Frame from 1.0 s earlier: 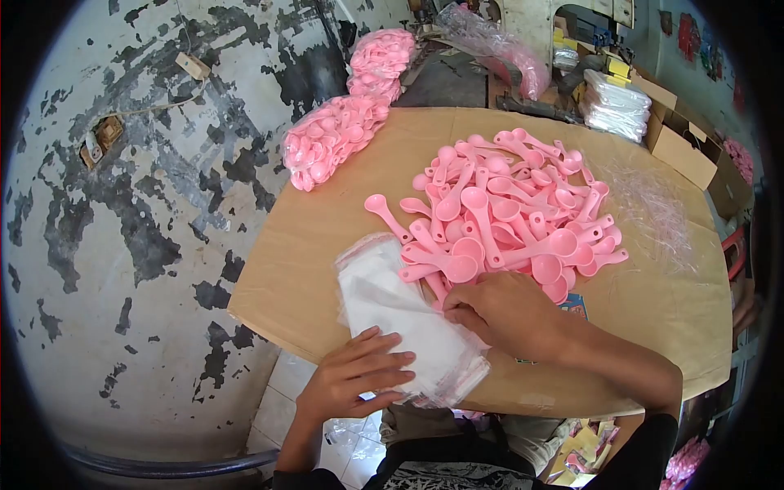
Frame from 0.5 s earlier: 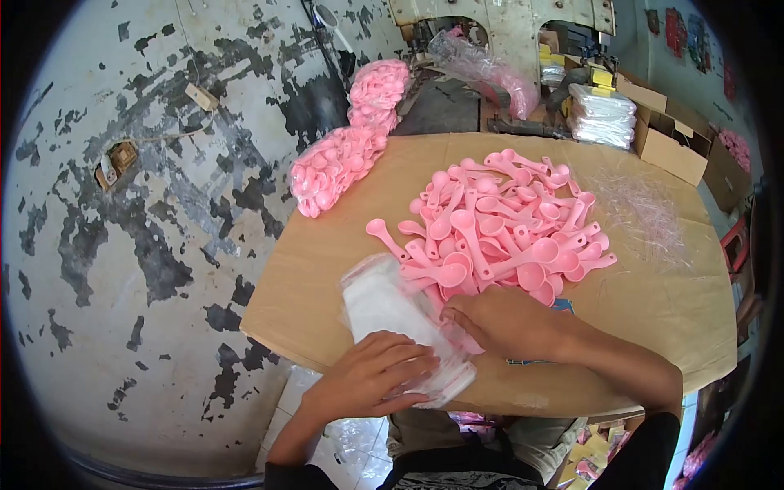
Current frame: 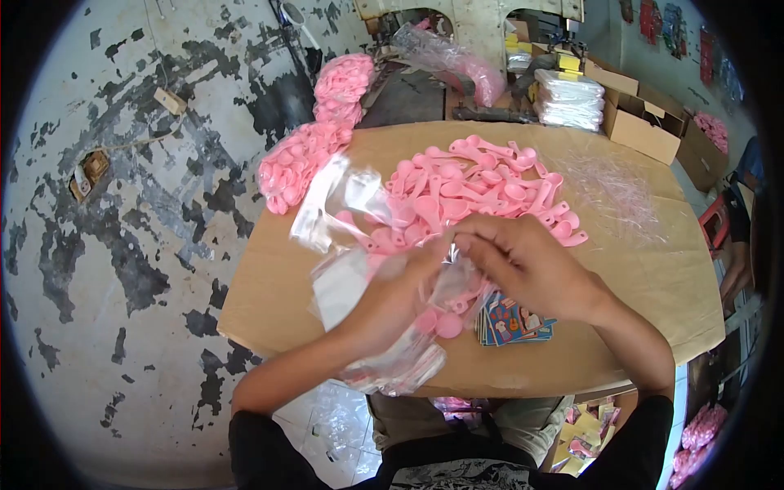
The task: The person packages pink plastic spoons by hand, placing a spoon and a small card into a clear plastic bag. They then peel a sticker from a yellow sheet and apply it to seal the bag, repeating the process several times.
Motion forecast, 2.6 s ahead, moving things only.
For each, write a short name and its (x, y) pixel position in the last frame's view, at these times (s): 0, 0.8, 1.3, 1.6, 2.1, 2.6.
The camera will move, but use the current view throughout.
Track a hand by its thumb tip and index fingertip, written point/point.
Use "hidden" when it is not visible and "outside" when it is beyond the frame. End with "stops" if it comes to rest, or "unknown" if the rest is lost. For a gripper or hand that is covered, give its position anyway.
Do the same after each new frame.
clear plastic bag: (374, 220) (367, 184) (375, 196) (412, 232) (443, 218) (428, 207)
blue picture card: (519, 318) (502, 232) (473, 216) (463, 231) (447, 216) (393, 193)
left hand: (434, 243)/(454, 235) (410, 179)/(418, 183) (438, 203)/(446, 195) (454, 229)/(467, 217) (427, 205)/(437, 181) (423, 208)/(413, 175)
right hand: (470, 245)/(458, 240) (505, 235)/(503, 237) (485, 235)/(480, 230) (480, 243)/(474, 241) (466, 239)/(465, 240) (502, 246)/(475, 234)

